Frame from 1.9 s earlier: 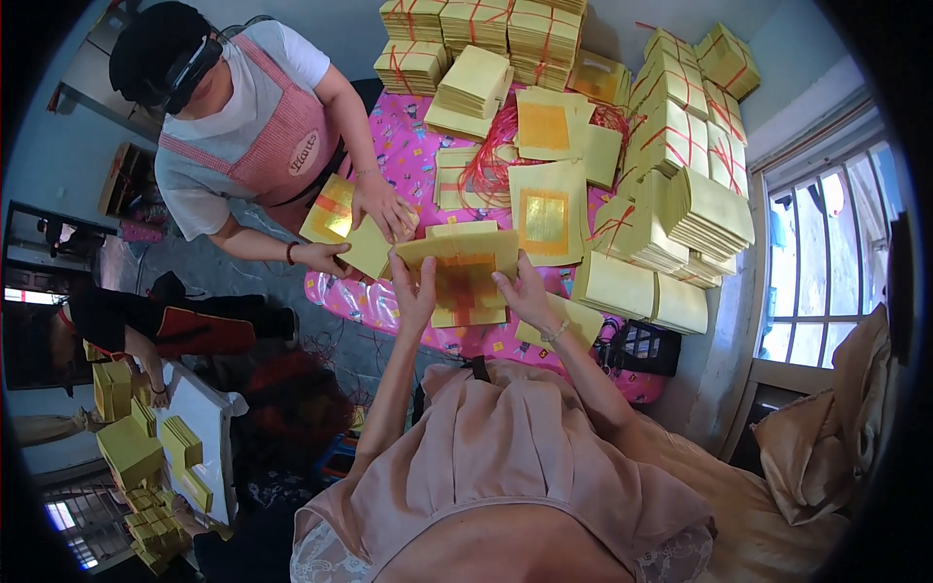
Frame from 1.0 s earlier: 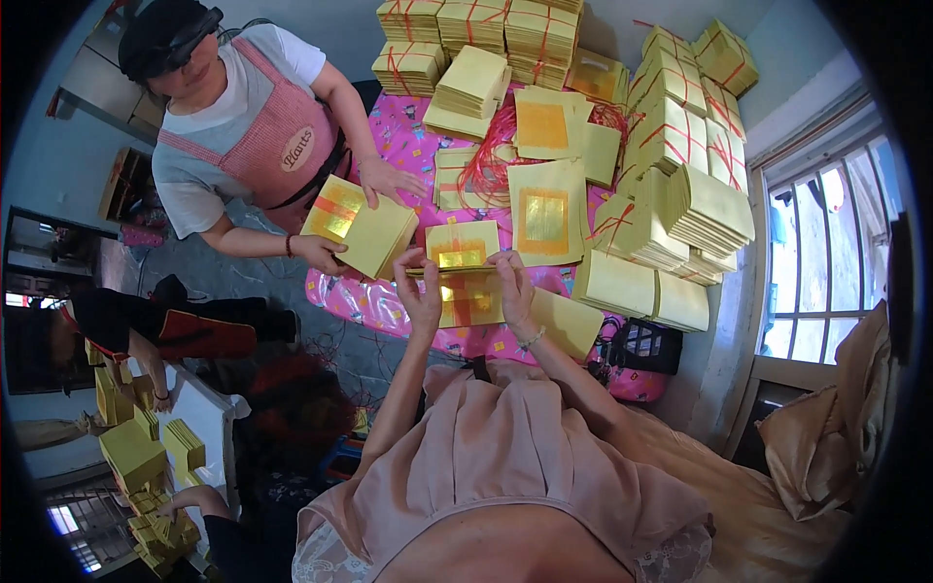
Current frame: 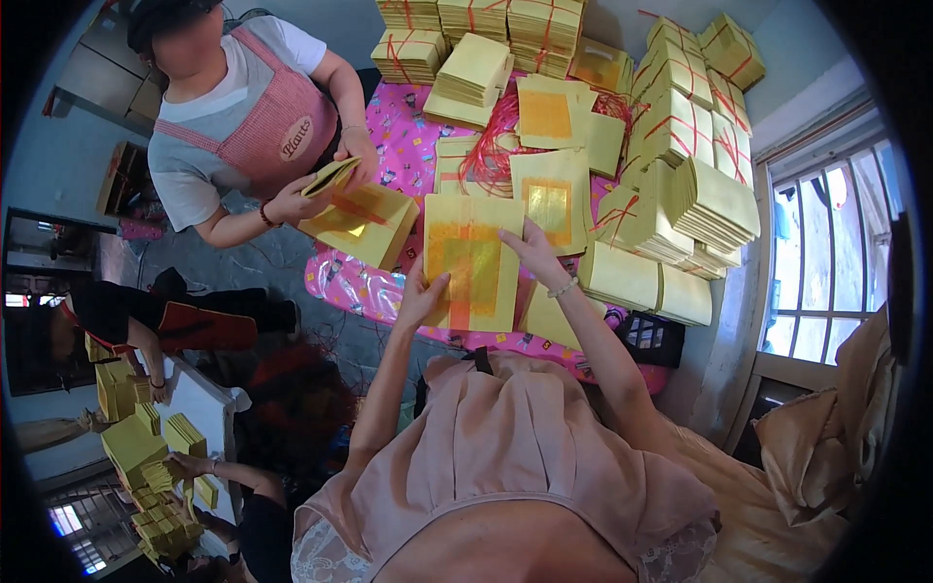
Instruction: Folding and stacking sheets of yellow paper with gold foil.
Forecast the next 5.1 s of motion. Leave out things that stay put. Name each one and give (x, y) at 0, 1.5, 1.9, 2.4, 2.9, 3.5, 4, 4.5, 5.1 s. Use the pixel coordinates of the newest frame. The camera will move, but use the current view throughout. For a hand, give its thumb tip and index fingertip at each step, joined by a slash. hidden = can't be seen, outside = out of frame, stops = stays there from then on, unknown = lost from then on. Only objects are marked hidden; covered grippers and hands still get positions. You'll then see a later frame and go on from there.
yellow gold-foil paper sheets: (469, 262) (465, 254) (463, 256) (466, 256) (466, 284) (467, 274) stops
left hand: (448, 273)/(441, 251) (439, 262)/(432, 249) (441, 271)/(432, 256) (436, 261)/(431, 256) (442, 305)/(440, 297) (446, 295)/(434, 285) (444, 290)/(436, 291) stops
right hand: (500, 233)/(499, 218) (498, 255)/(498, 248) (495, 264)/(495, 248) (500, 259)/(493, 244) (504, 299)/(494, 289) (496, 281)/(508, 278) stops

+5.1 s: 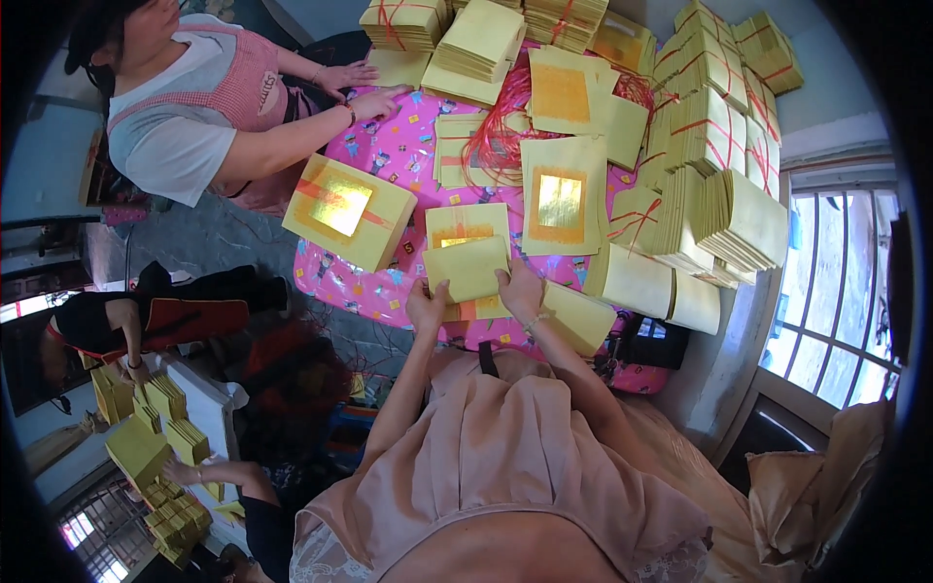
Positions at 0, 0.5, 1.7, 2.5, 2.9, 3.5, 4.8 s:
left hand: (443, 281)/(434, 285) (443, 280)/(435, 285) (444, 279)/(419, 275) (458, 283)/(451, 268) (459, 286)/(451, 269) (461, 290)/(455, 274) (469, 294)/(462, 265)

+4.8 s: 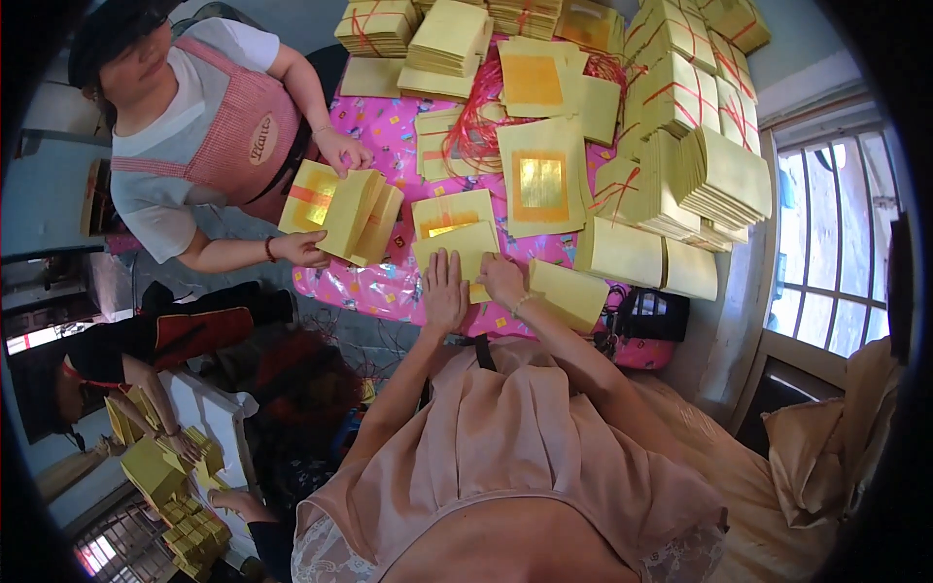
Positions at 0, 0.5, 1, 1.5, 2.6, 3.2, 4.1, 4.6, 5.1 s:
yellow gold-foil paper sheets: (458, 252) (458, 248) (456, 251) (457, 254) (560, 292) stops
yellow gold-foil paper sheets: (452, 217) (452, 217) (452, 217) (452, 217) (452, 217) (452, 217) (457, 243) stops
left hand: (463, 281)/(454, 253) (464, 279)/(453, 250) (453, 276)/(411, 258) (425, 273)/(420, 264) (527, 297)/(522, 272) (530, 307)/(517, 277) (466, 301)/(467, 281) (462, 296)/(461, 288) (461, 291)/(460, 285)
right hand: (478, 278)/(487, 268) (477, 278)/(486, 266) (474, 275)/(484, 261) (477, 273)/(485, 261) (584, 307)/(594, 297) (586, 306)/(596, 296) (497, 292)/(489, 279) stops

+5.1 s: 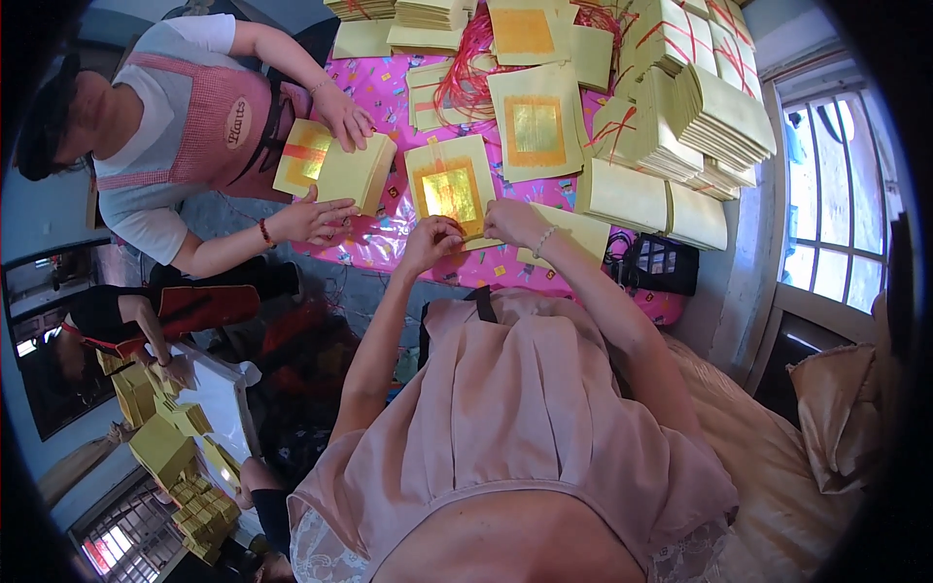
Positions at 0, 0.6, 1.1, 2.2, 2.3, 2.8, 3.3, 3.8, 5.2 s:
yellow gold-foil paper sheets: (452, 192) (447, 187) (442, 186) (433, 145) stops
left hand: (458, 242)/(457, 236) (443, 252)/(440, 227) (420, 215)/(422, 201) (425, 191)/(415, 188) (425, 190)/(414, 187) (425, 191)/(412, 185) (425, 191)/(411, 185) (427, 191)/(409, 186) (452, 198)/(438, 189)
right hand: (490, 236)/(493, 232) (494, 224)/(492, 215) (494, 210)/(490, 193) (484, 184)/(498, 184) (485, 184)/(498, 184) (483, 183)/(498, 187) (484, 186)/(497, 187) (483, 182)/(498, 187) (467, 198)/(478, 189)

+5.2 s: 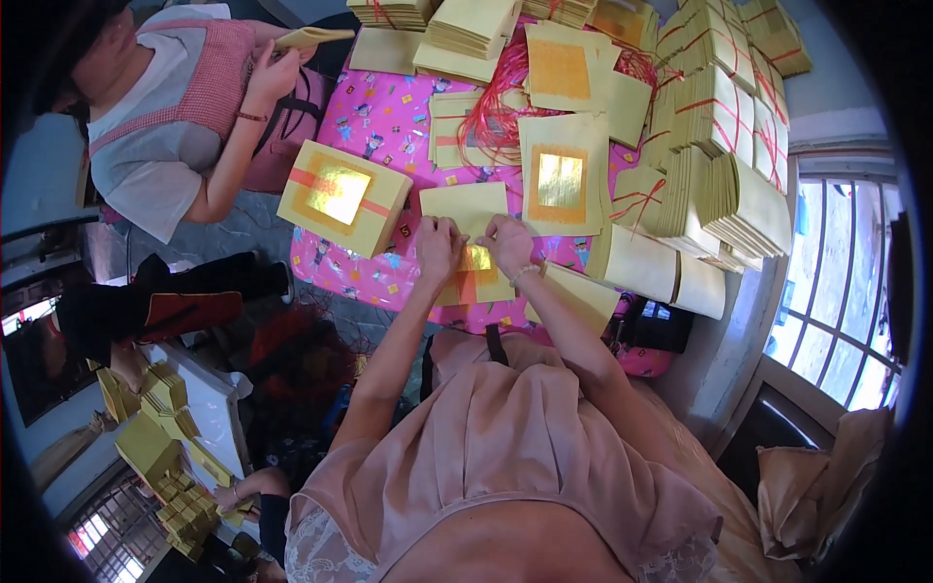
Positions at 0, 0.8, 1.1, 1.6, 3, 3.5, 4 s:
yellow gold-foil paper sheets: (464, 211) (463, 211) (466, 212) (464, 209) (461, 209) (461, 204) (555, 294)
left hand: (464, 239)/(451, 228) (463, 238)/(452, 231) (465, 236)/(453, 230) (465, 239)/(452, 231) (424, 234)/(414, 231) (420, 221)/(419, 215) (502, 297)/(503, 282)
right hand: (479, 241)/(492, 233) (512, 231)/(521, 227) (501, 234)/(510, 226) (471, 242)/(478, 231) (468, 238)/(469, 223) (471, 234)/(471, 221) (583, 325)/(592, 310)

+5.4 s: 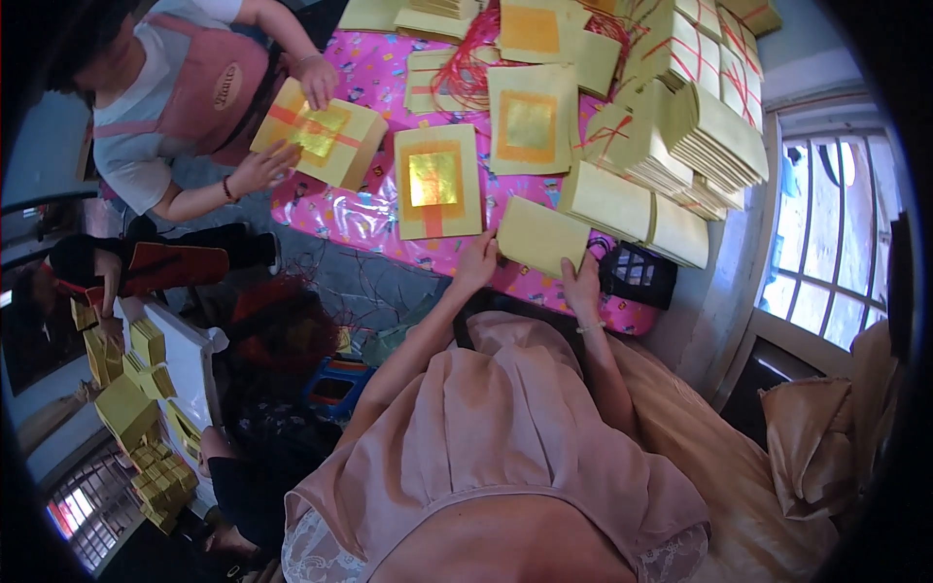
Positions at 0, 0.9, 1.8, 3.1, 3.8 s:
yellow gold-foil paper sheets: (437, 181) (428, 177) (435, 179) (432, 172) (432, 149)
left hand: (493, 241)/(494, 228) (435, 242)/(434, 216) (430, 229)/(430, 224) (410, 192)/(405, 183) (411, 170)/(399, 164)
right hand: (567, 261)/(583, 247) (473, 240)/(468, 207) (470, 229)/(476, 213) (476, 193)/(478, 183) (471, 171)/(479, 172)

